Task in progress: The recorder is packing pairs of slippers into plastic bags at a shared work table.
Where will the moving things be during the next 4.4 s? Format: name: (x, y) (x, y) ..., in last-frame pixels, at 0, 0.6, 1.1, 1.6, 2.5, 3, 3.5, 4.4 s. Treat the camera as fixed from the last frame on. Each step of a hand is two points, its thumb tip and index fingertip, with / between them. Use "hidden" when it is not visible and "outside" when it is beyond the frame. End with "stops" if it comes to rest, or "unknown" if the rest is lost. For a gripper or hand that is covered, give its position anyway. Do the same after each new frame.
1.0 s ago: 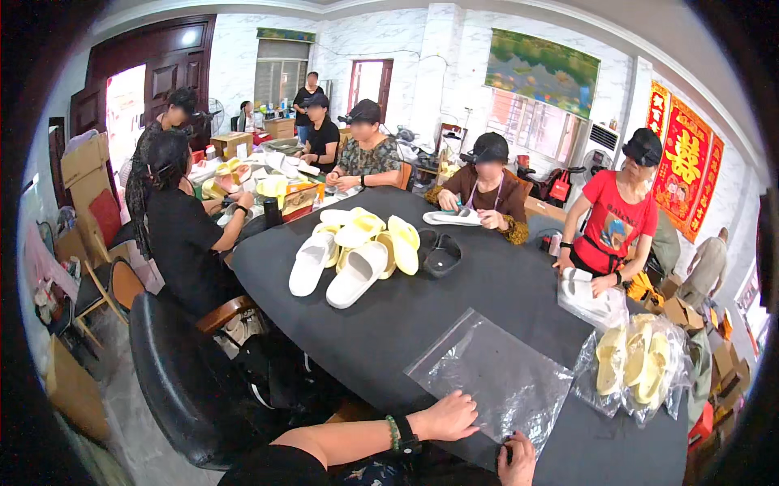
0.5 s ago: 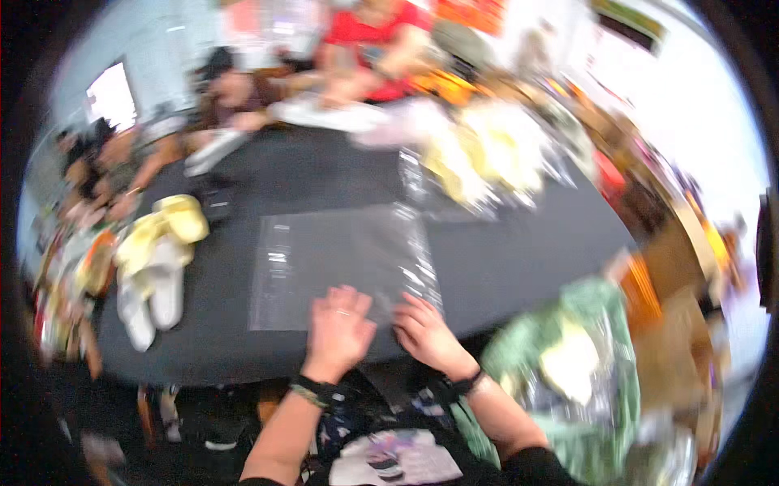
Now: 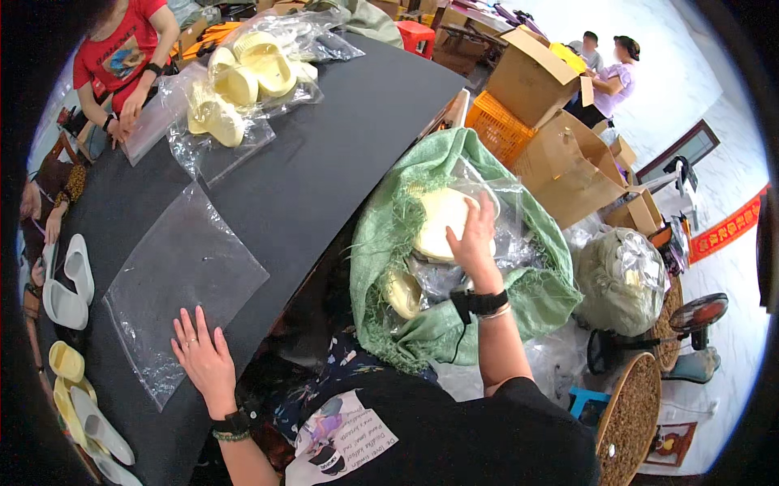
pair of yellow slippers in a clear plastic bag: (447, 225) (457, 220) (493, 168) (211, 236) (147, 354) (131, 271) (153, 288) (158, 286)
left hand: (214, 331)/(195, 308) (213, 335)/(194, 314) (221, 329)/(198, 310) (224, 329)/(245, 292) (160, 443)/(152, 381) (190, 370)/(71, 313) (177, 341)/(148, 306) (127, 367)/(105, 366)
right hand: (447, 229)/(469, 195) (498, 194)/(499, 197) (555, 130)/(545, 102) (223, 69)/(220, 42) (197, 364)/(166, 348) (188, 333)/(169, 324) (192, 368)/(184, 361) (219, 242)/(211, 228)

